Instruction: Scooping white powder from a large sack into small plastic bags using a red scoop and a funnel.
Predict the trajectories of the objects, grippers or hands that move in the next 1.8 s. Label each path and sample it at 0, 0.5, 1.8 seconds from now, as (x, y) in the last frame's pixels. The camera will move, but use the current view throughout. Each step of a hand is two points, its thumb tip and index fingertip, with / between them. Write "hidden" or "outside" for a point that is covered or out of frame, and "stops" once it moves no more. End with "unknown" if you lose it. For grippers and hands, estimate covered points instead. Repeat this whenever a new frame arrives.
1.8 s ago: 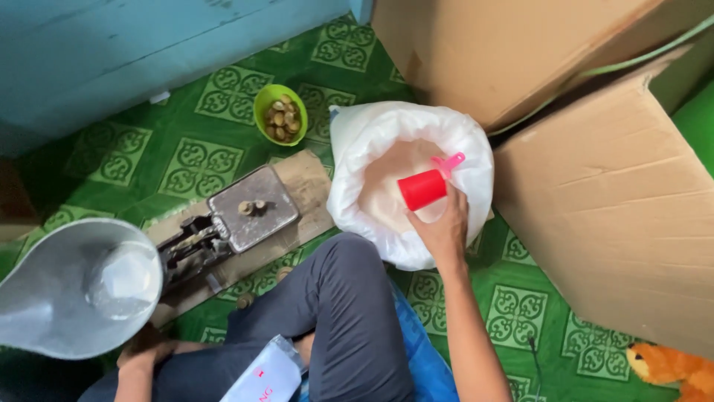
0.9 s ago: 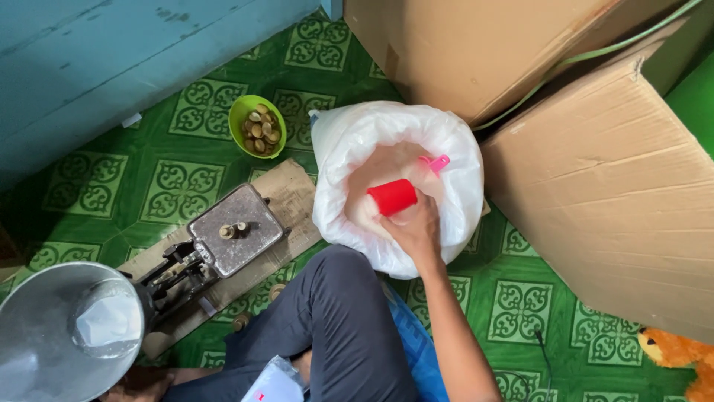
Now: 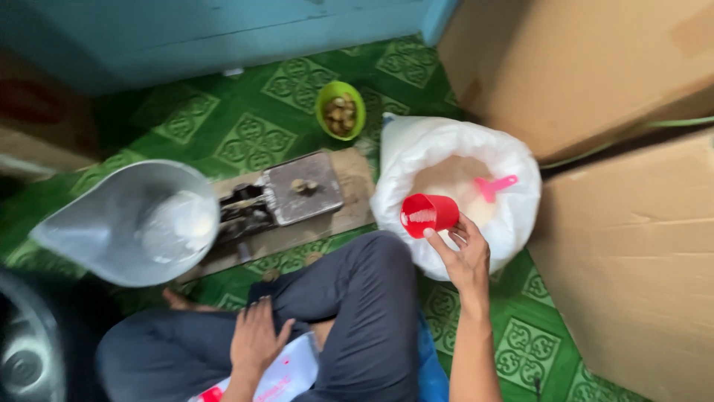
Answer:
red plastic scoop cup: (430, 214) (290, 208) (143, 205)
left hand: (289, 320)/(263, 297) (288, 327)/(267, 305) (276, 329)/(262, 307)
right hand: (430, 235)/(449, 214) (295, 234)/(316, 196) (154, 241)/(155, 182)

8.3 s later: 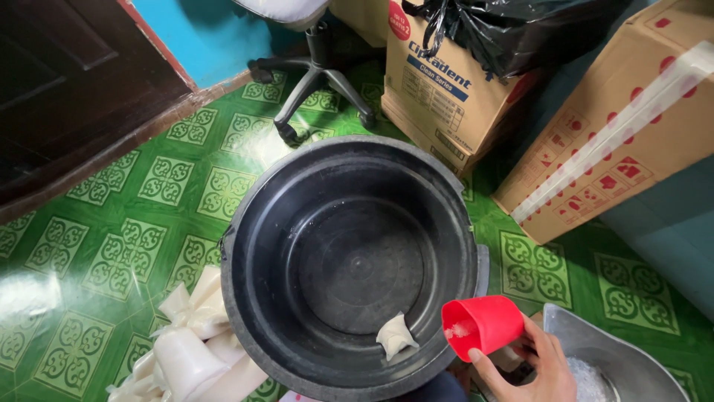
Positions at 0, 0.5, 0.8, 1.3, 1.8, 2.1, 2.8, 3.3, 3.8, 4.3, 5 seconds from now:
red plastic scoop cup: (482, 325) (524, 347) outside outside outside outside outside outside outside outside outside
right hand: (473, 363)/(516, 322) (515, 383)/(566, 349) outside outside outside outside outside outside outside outside outside

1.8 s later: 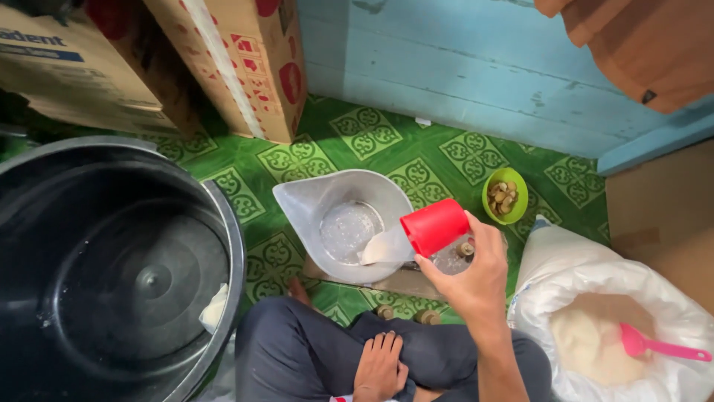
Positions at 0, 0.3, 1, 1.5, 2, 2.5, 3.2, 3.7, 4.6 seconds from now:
red plastic scoop cup: (434, 227) (424, 225) (422, 227) (441, 236) (562, 284) (674, 330) (677, 326) (708, 342) (561, 261)
left hand: (401, 365)/(399, 337) (401, 364)/(398, 336) (400, 363)/(397, 335) (402, 361)/(400, 335) (413, 358)/(413, 331) (423, 354)/(424, 325) (421, 350)/(423, 320) (419, 350)/(420, 321) (419, 356)/(416, 329)
right hand: (423, 259)/(464, 213) (418, 261)/(452, 212) (412, 261)/(448, 213) (444, 262)/(467, 228) (567, 311)/(588, 284) (647, 342)/(707, 341) (650, 333)/(707, 332) (698, 358)/outside (566, 287)/(593, 262)

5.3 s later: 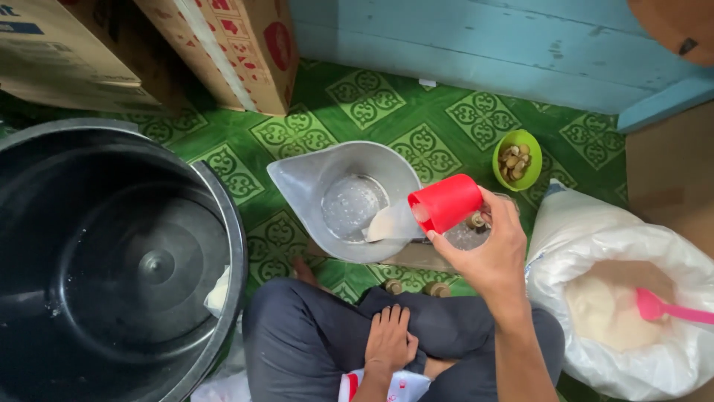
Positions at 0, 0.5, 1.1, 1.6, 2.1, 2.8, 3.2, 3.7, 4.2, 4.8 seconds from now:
red plastic scoop cup: (445, 203) (437, 203) (434, 201) (436, 201) (435, 199) (462, 214) (563, 256) outside (668, 295) outside
left hand: (408, 336)/(404, 312) (409, 337)/(404, 312) (408, 337)/(404, 313) (408, 335)/(403, 311) (408, 334)/(404, 310) (409, 331)/(405, 306) (419, 329)/(418, 304) (423, 321)/(422, 294) (426, 316)/(425, 288) (420, 317)/(419, 290)
right hand: (436, 236)/(472, 190) (428, 235)/(464, 188) (427, 235)/(462, 186) (427, 235)/(463, 185) (427, 235)/(466, 184) (472, 241)/(489, 204) (572, 285)/(587, 253) (676, 307)/outside (641, 305)/(698, 298) (693, 307)/outside

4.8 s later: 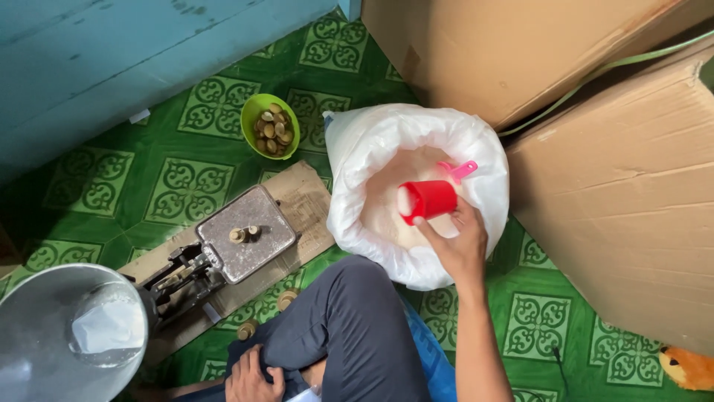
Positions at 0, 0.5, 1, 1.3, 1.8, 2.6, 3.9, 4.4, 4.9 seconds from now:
red plastic scoop cup: (428, 200) (414, 214) (299, 242) (163, 295) (55, 339) (43, 350) (41, 350) (108, 310) (41, 352)
left hand: (273, 371)/(258, 347) (274, 373)/(257, 349) (274, 378)/(256, 356) (272, 381)/(254, 361) (271, 386)/(253, 366) stops
right hand: (419, 225)/(452, 197) (417, 236)/(437, 210) (309, 265)/(321, 227) (177, 327)/(189, 266) (81, 375)/(62, 313) (77, 385)/(43, 325) (77, 385)/(40, 327) (126, 344)/(124, 282) (76, 386)/(38, 330)

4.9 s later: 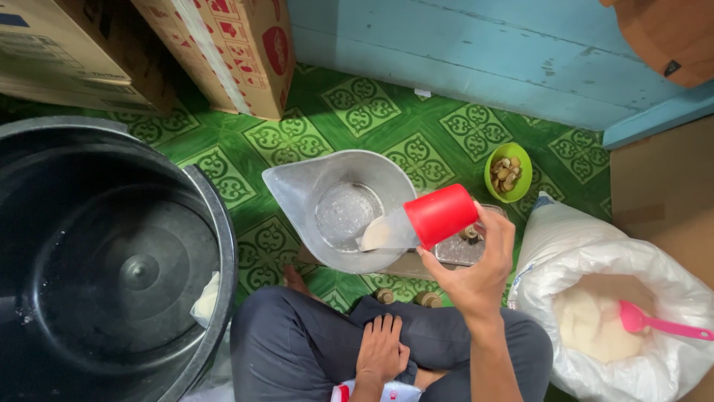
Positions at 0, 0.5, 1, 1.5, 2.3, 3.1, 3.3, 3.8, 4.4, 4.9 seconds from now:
red plastic scoop cup: (441, 214) (437, 214) (452, 214) (436, 216) (450, 225) (683, 329) (673, 321) (644, 305) (704, 348) (676, 343)
left hand: (399, 347)/(395, 321) (399, 347)/(394, 322) (400, 346)/(395, 319) (399, 346)/(394, 319) (402, 344)/(398, 318) (413, 341)/(412, 314) (413, 337)/(412, 309) (404, 338)/(404, 308) (398, 338)/(396, 308) (404, 321)/(404, 310)
right hand: (426, 250)/(474, 203) (423, 249)/(471, 202) (445, 248)/(483, 204) (424, 251)/(470, 204) (459, 255)/(472, 215) (652, 339)/outside (642, 330)/(708, 332) (618, 311)/(672, 309) (692, 366)/outside (669, 367)/(701, 352)

